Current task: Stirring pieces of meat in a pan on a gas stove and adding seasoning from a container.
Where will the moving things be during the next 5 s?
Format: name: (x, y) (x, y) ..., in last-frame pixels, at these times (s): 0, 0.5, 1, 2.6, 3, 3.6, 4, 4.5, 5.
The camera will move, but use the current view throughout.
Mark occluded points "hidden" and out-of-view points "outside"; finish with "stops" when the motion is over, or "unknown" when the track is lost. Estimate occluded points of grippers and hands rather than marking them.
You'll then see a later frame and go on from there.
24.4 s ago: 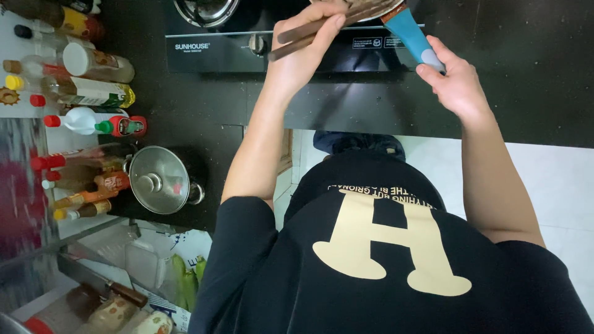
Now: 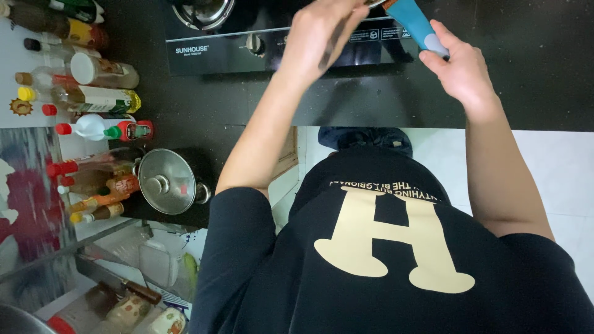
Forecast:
dark wooden chopsticks: (342, 26) (345, 24) (350, 22) hidden hidden (304, 24) (330, 43) (290, 31) (327, 36)
pan with blue handle: (379, 3) (362, 5) (387, 3) outside outside outside stops

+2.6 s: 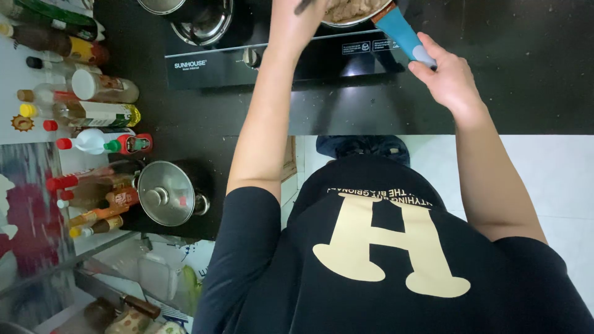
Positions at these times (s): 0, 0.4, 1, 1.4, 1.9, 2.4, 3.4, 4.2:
dark wooden chopsticks: hidden hidden (297, 39) (323, 57) (284, 46) (319, 50) (322, 60) (340, 23)
pan with blue handle: (358, 9) (370, 9) (354, 14) (350, 15) (350, 17) (353, 16) (349, 16) (360, 14)

